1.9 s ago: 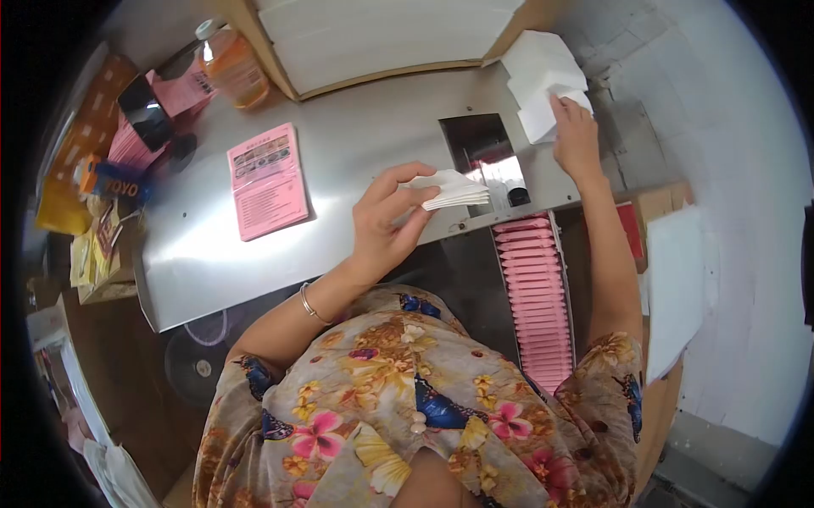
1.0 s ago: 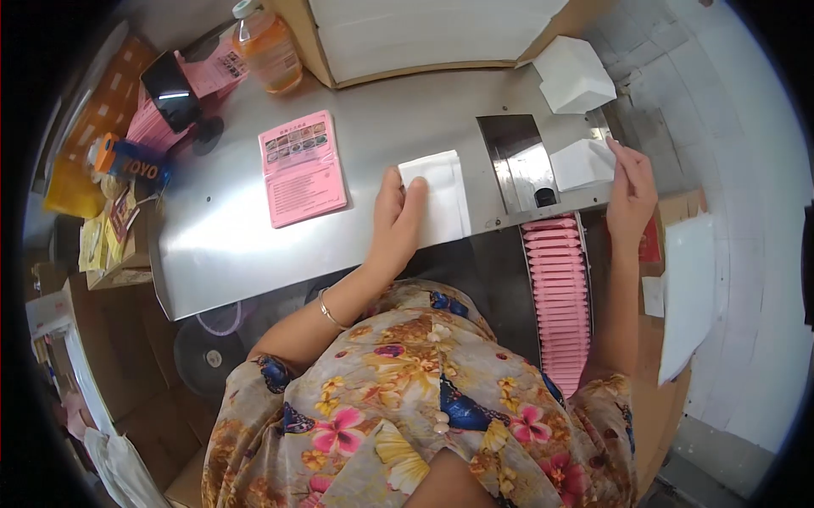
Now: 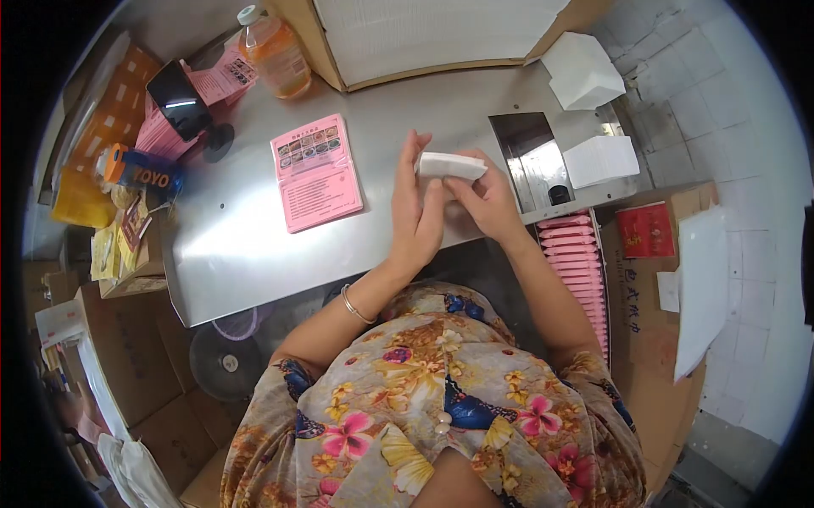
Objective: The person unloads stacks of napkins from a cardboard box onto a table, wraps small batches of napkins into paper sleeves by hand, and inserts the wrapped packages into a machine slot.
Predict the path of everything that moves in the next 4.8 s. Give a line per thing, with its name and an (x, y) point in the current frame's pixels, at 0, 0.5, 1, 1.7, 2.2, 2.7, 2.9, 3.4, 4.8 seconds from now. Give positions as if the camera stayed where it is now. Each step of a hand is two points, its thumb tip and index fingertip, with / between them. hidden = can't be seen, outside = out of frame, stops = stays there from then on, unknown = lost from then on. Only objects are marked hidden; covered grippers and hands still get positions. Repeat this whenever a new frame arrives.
small batch of white napkins: (452, 166) (445, 169) (467, 166) (467, 227) (457, 217) hidden hidden hidden hidden
pink printed paper sleeve: (317, 173) (317, 173) (316, 171) (452, 200) (449, 196) (443, 174) (459, 183) (447, 204) (541, 173)
pink printed paper sleeve: hidden hidden hidden (328, 171) (328, 171) (328, 171) (328, 171) (328, 171) (370, 162)
left hand: (435, 183)/(410, 133) (414, 192)/(400, 149) (311, 184)/(308, 177) (437, 228)/(444, 196) (451, 230)/(448, 177) (451, 203)/(442, 161) (467, 207)/(462, 181) (453, 206)/(442, 199) (366, 188)/(359, 182)
right hand: (445, 184)/(443, 162) (442, 182)/(439, 164) (452, 176)/(455, 162) (480, 223)/(469, 204) (468, 220)/(443, 211) (485, 204)/(467, 187) (602, 169)/(598, 152) (617, 155)/(617, 136) (602, 156)/(605, 141)

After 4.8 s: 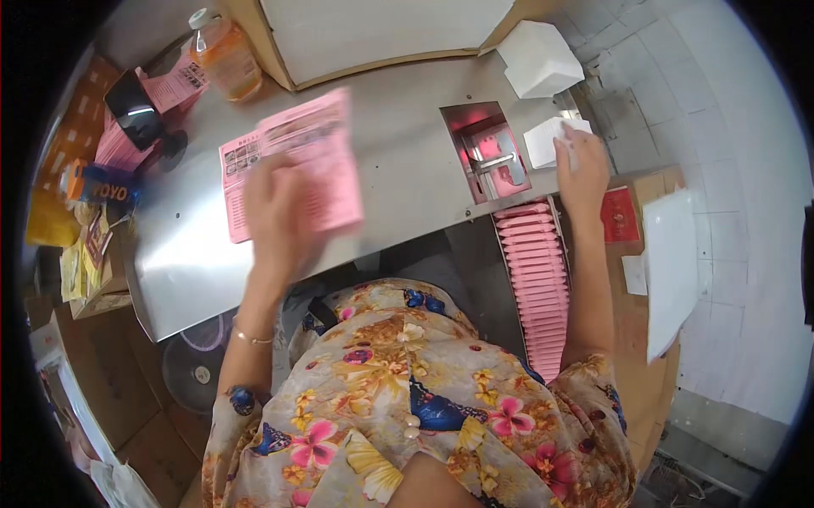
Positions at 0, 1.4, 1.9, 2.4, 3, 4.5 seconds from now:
pink printed paper sleeve: (312, 163) (395, 167) (398, 169) (419, 173) (368, 196) (405, 164)
small batch of white napkins: (571, 140) hidden (417, 158) (417, 159) hidden hidden
left hand: (310, 189)/(302, 183) (414, 206)/(403, 143) (414, 209)/(400, 146) (404, 203)/(413, 182) (379, 195)/(363, 190) (414, 231)/(419, 221)
right hand: (557, 142)/(561, 127) (413, 180)/(390, 159) (430, 196)/(410, 179) (513, 162)/(504, 148) (555, 146)/(556, 134) (411, 174)/(405, 170)

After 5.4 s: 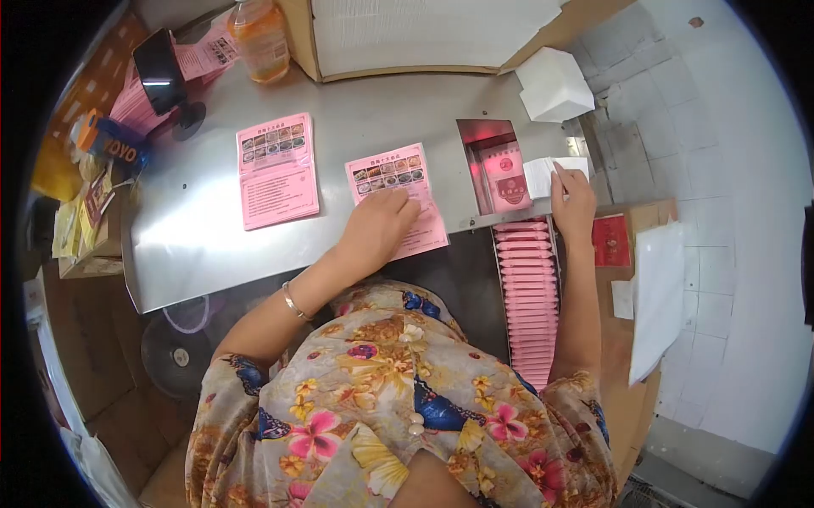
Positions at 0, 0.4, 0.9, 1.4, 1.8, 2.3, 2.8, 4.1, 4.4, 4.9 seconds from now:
pink printed paper sleeve: (397, 202) (404, 198) (413, 171) (432, 175) (419, 208) (435, 170) (484, 177) hidden hidden hidden
pink printed paper sleeve: (277, 170) (277, 170) (277, 170) (277, 170) (277, 170) (277, 170) (277, 172) (427, 195) (425, 190) (432, 182)
small batch of white napkins: hidden hidden hidden hidden hidden hidden hidden (421, 242) (422, 214) (425, 169)
left hand: (402, 225)/(405, 216) (389, 217)/(389, 188) (431, 214)/(442, 163) (444, 202)/(435, 186) (391, 220)/(403, 193) (438, 213)/(451, 167) (264, 194)/(266, 177) (409, 222)/(416, 183) (425, 226)/(437, 175) (432, 214)/(422, 194)
right hand: (554, 177)/(555, 163) (568, 182)/(569, 154) (419, 179)/(403, 161) (549, 179)/(553, 164) (563, 178)/(561, 155) (435, 191)/(422, 173) (504, 201)/(502, 188) (438, 241)/(418, 225) (418, 189)/(405, 170) (545, 181)/(547, 163)

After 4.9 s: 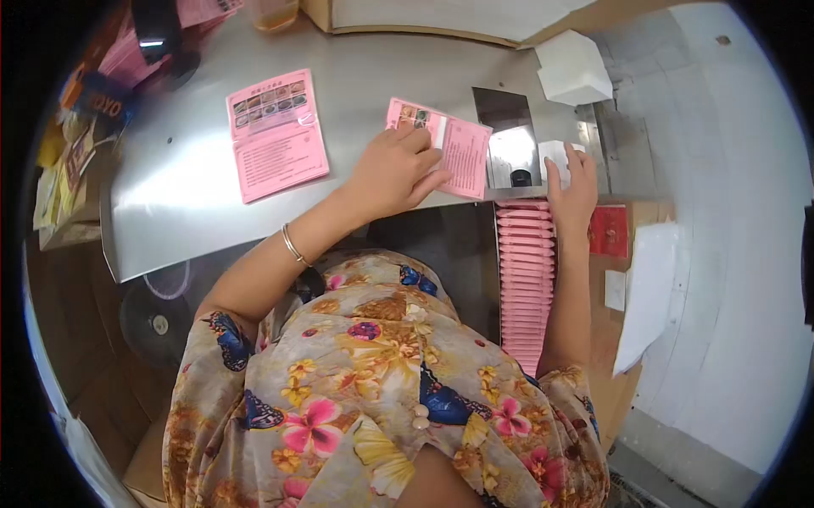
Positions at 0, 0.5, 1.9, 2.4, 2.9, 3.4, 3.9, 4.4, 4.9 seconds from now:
pink printed paper sleeve: (439, 149) (412, 158) (510, 151) hidden hidden hidden hidden hidden hidden
pink printed paper sleeve: (277, 135) (277, 135) (271, 138) (299, 139) (429, 171) (416, 132) (442, 146) (433, 175) (444, 159)
small batch of white napkins: hidden hidden (556, 157) (552, 157) (526, 184) hidden hidden hidden hidden
small batch of white napkins: hidden hidden hidden hidden hidden hidden hidden (576, 150) (461, 169)
left hand: (440, 182)/(432, 160) (420, 167)/(416, 154) (341, 134)/(342, 126) (313, 148)/(308, 145) (411, 188)/(422, 154) (434, 165)/(449, 114) (447, 158)/(444, 146) (426, 190)/(427, 178) (435, 190)/(449, 142)
right hand: (560, 162)/(563, 145) (559, 164)/(564, 146) (558, 165)/(566, 151) (558, 163)/(565, 142) (526, 186)/(531, 157) (428, 158)/(415, 126) (556, 162)/(557, 154) (572, 166)/(580, 140) (468, 177)/(452, 152)

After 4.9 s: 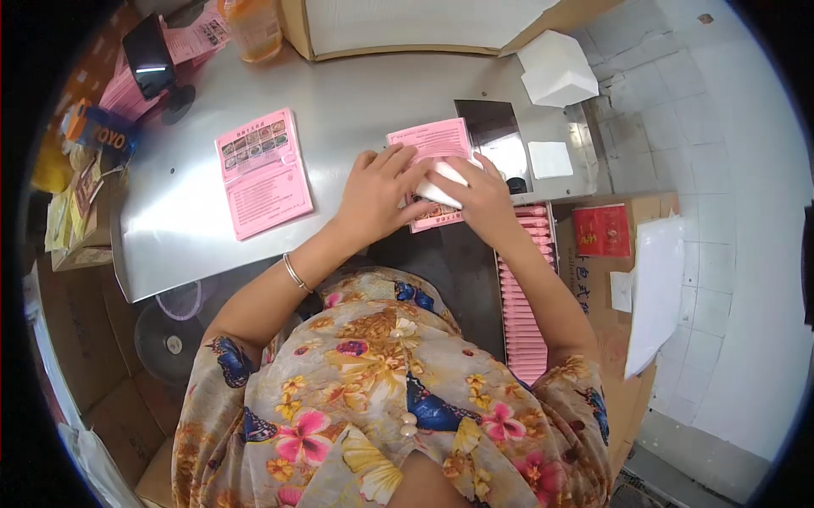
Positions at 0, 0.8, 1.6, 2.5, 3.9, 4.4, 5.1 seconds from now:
stack of white napkins: (549, 159) (548, 161) (462, 197) (475, 148) (460, 171) (468, 177) (437, 200)
pink printed paper sleeve: (432, 174) (500, 159) hidden hidden hidden hidden hidden
pink printed paper sleeve: (263, 174) (265, 169) (361, 153) (361, 153) (361, 153) (365, 157) (421, 176)
left hand: (421, 205)/(429, 157) (259, 180)/(254, 162) (437, 206)/(443, 178) (428, 177)/(445, 160) (438, 178)/(444, 141) (356, 141)/(377, 120) (408, 178)/(404, 171)
right hand: (453, 190)/(434, 166) (532, 177)/(541, 147) (448, 218)/(442, 195) (572, 161)/(581, 134) (444, 190)/(457, 159) (458, 186)/(460, 166) (452, 204)/(424, 189)

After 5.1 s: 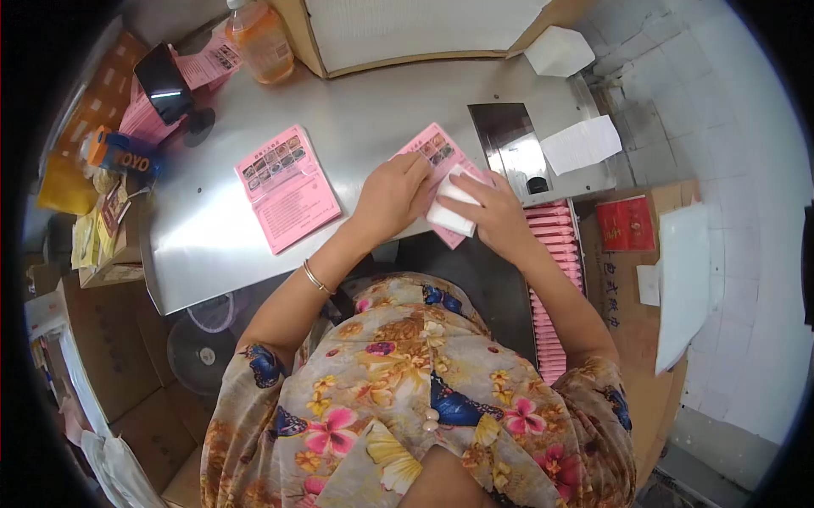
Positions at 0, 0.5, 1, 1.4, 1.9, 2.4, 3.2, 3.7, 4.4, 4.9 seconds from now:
pink printed paper sleeve: (443, 182) (440, 178) (450, 170) (429, 158) (423, 155) (425, 172) (452, 181) (491, 154) (528, 184) hidden
pink printed paper sleeve: (287, 188) (287, 188) (287, 188) (287, 188) (287, 188) (287, 188) (287, 188) (286, 182) (301, 151) (432, 194)
small batch of white napkins: hidden hidden hidden hidden hidden (587, 143) (464, 186) hidden hidden hidden
left hand: (429, 184)/(424, 177) (426, 172)/(427, 160) (444, 235)/(446, 225) (463, 216)/(464, 188) (444, 221)/(455, 176) (439, 190)/(433, 178) (441, 214)/(451, 162) (304, 208)/(287, 168) (297, 159)/(295, 154) (437, 205)/(441, 194)
right hand: (474, 207)/(446, 193) (469, 218)/(439, 205) (447, 184)/(435, 175) (542, 172)/(531, 152) (585, 151)/(583, 137) (589, 145)/(593, 124) (465, 192)/(448, 171) (506, 175)/(501, 161) (582, 145)/(581, 134) (604, 139)/(613, 126)

